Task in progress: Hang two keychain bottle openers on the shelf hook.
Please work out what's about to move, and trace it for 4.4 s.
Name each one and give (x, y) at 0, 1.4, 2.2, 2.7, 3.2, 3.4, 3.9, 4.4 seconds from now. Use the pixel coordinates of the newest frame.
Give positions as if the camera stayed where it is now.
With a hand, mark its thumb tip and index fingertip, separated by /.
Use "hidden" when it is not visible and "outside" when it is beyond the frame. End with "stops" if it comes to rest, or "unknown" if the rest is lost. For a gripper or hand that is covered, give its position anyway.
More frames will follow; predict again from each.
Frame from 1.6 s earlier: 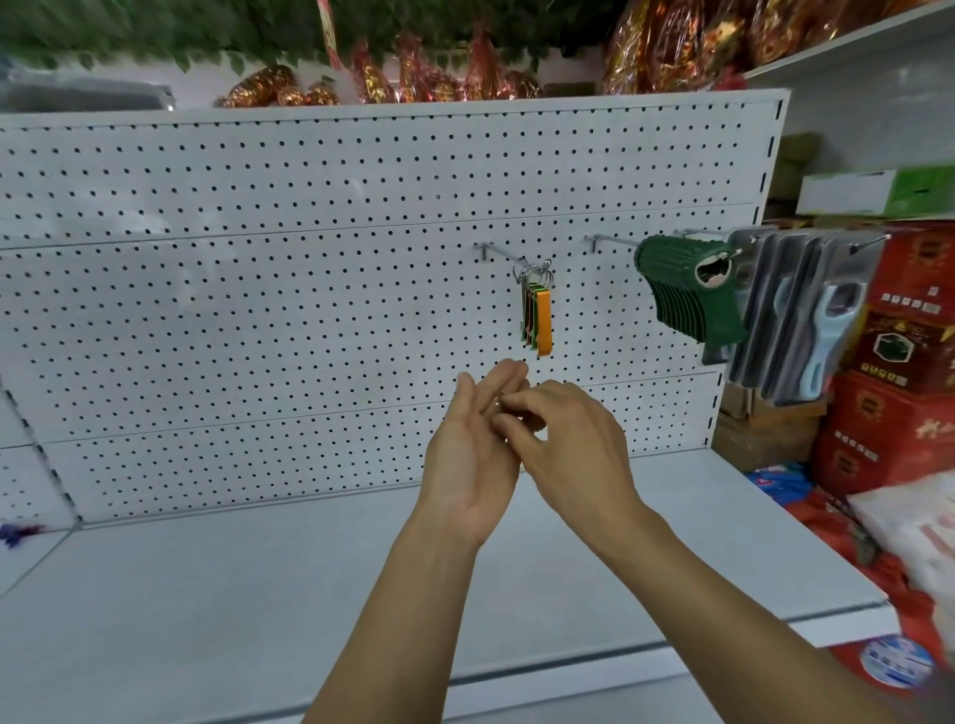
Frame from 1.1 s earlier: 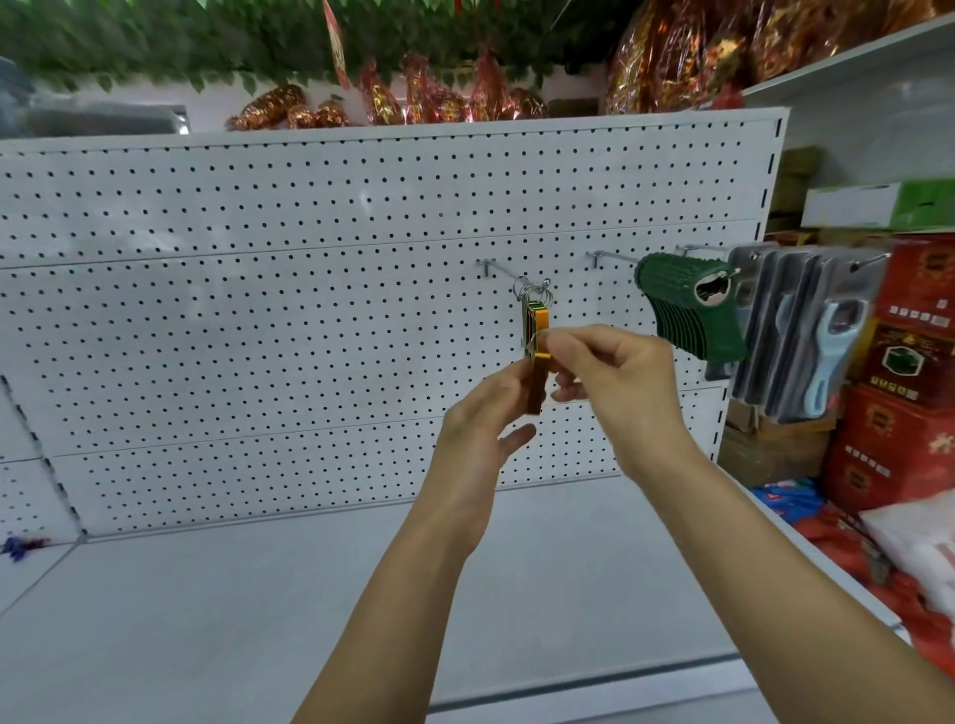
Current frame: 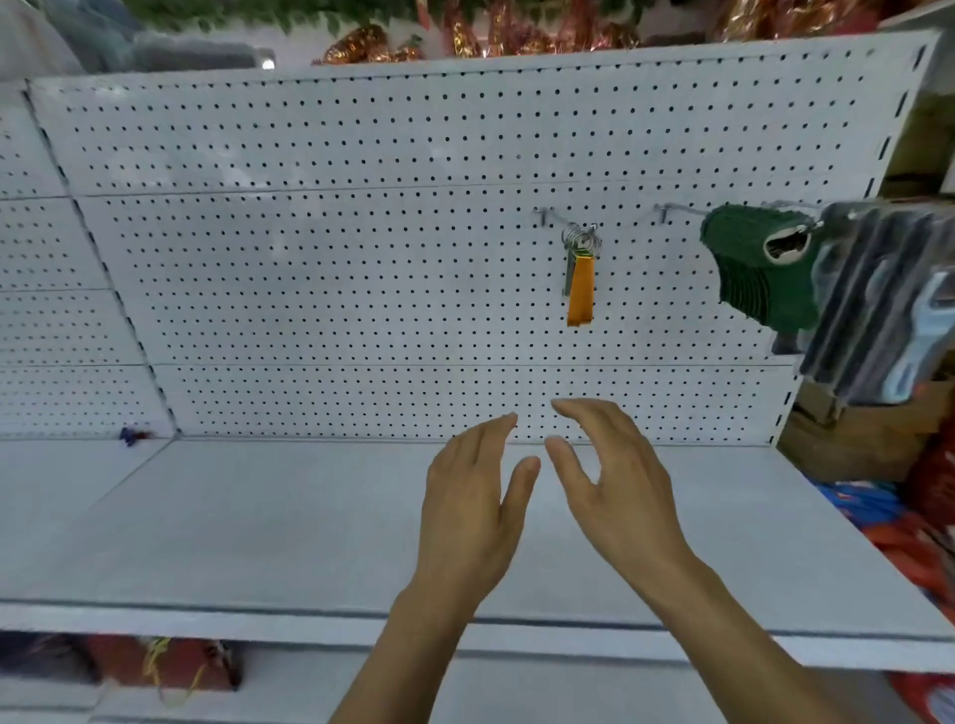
blue keychain bottle opener: (128, 436) (128, 436) (126, 440) (112, 453) (53, 476) (46, 475) (53, 509) (138, 670)
red keychain bottle opener: (142, 434) (142, 434) (125, 438) (111, 449) (43, 477) (9, 490) hidden hidden
left hand: (534, 455)/(519, 410) outside (93, 439)/(109, 429) (84, 457)/(89, 457) (20, 470)/(4, 473) (10, 457)/(10, 464) (58, 484)/(58, 509) (137, 625)/(136, 638)
right hand: (555, 435)/(551, 401) (34, 524)/(47, 511) (117, 441)/(141, 436) (108, 453)/(116, 457) (43, 487)/(42, 489) (30, 488)/(33, 488) (38, 511)/(33, 518) (116, 685)/(99, 687)

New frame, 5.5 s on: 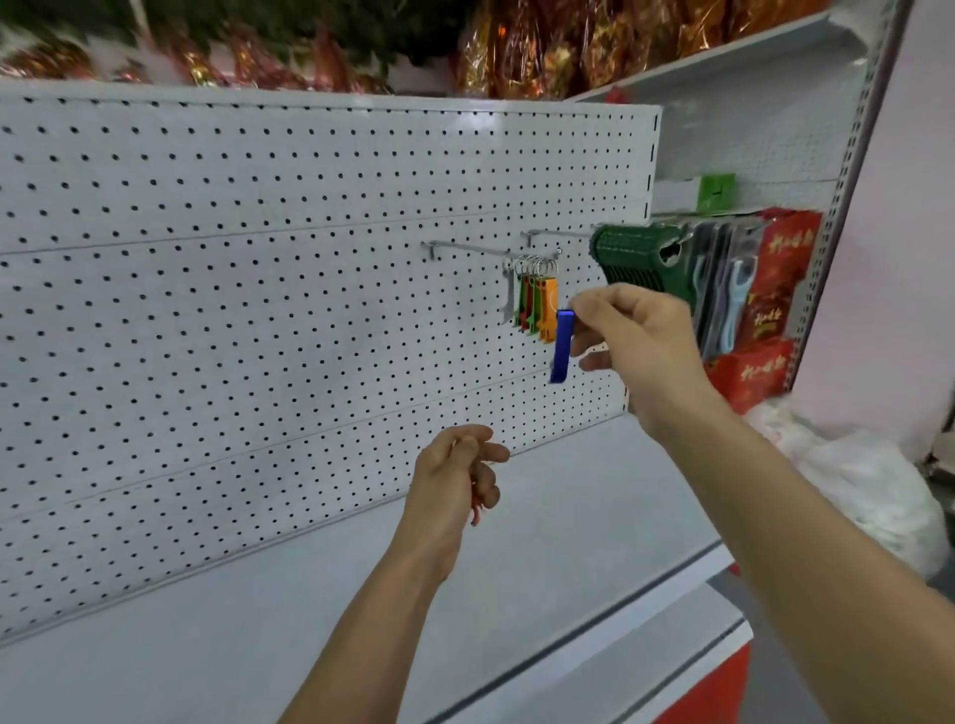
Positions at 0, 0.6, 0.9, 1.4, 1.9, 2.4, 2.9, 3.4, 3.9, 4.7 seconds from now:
blue keychain bottle opener: (561, 346) (545, 305) (559, 279) (547, 293) (536, 305) stops
red keychain bottle opener: (476, 508) (494, 427) (513, 408) (581, 342) (554, 295) (549, 298) (547, 308) (537, 308) (544, 308) (546, 309)
left hand: (467, 449)/(492, 441) (469, 366)/(515, 358) (492, 346)/(530, 331) (582, 277)/(610, 252) (527, 272)/(505, 237) (517, 315)/(535, 241) (503, 312)/(526, 244) (482, 310)/(502, 236) (517, 255)/(517, 235) (522, 259)/(522, 236)
right hand: (580, 300)/(569, 310) (572, 264)/(562, 273) (568, 288)/(570, 297) (588, 299)/(581, 317) (570, 253)/(567, 265) (564, 247)/(560, 263) (558, 266)/(557, 278) stops

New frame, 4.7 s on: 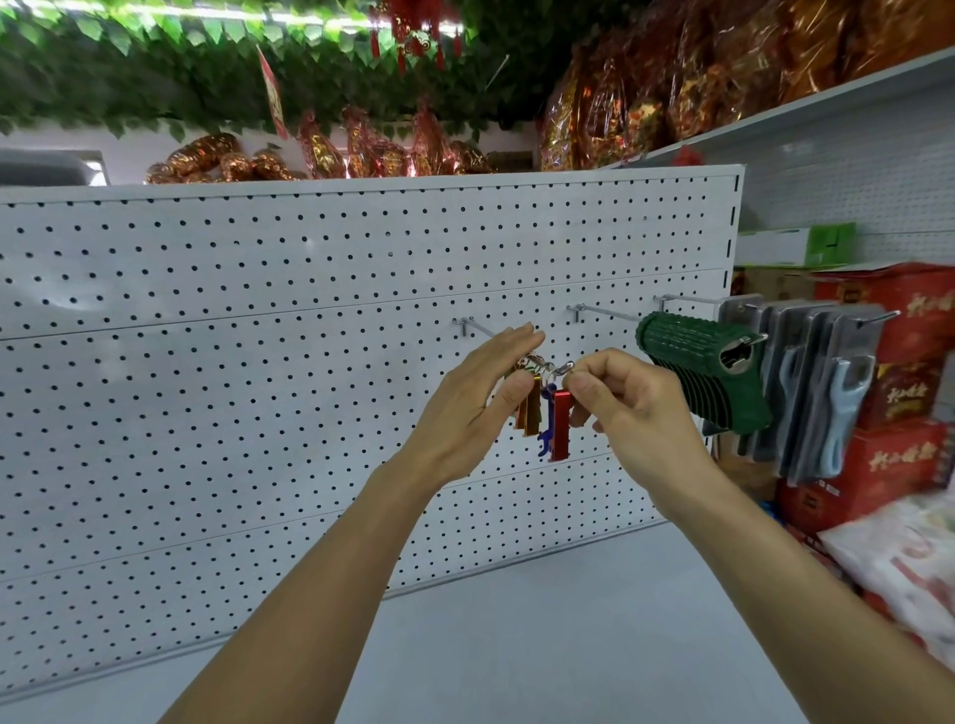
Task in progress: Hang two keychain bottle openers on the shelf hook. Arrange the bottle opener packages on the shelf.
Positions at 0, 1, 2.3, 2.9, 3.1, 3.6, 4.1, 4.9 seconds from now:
bunch of green bottle openers: (709, 370) (732, 366) (690, 357) stops
stack of packaged light-blue bottle openers: (815, 390) (815, 390) (815, 390) (815, 390) (815, 390) (815, 388) (774, 374) (776, 377)
left hand: (528, 367)/(540, 331) (873, 334)/(805, 267) (705, 353)/(680, 295) (789, 313)/(732, 270) (928, 331)/(913, 249) (849, 374)/(840, 285) (791, 360)/(781, 287) (802, 356)/(787, 287)
right hand: (571, 375)/(565, 390) (761, 389)/(802, 352) (698, 393)/(696, 351) (780, 388)/(782, 338) (905, 364)/(937, 309) (875, 338)/(856, 286) (819, 331)/(809, 288) (834, 331)/(818, 287)

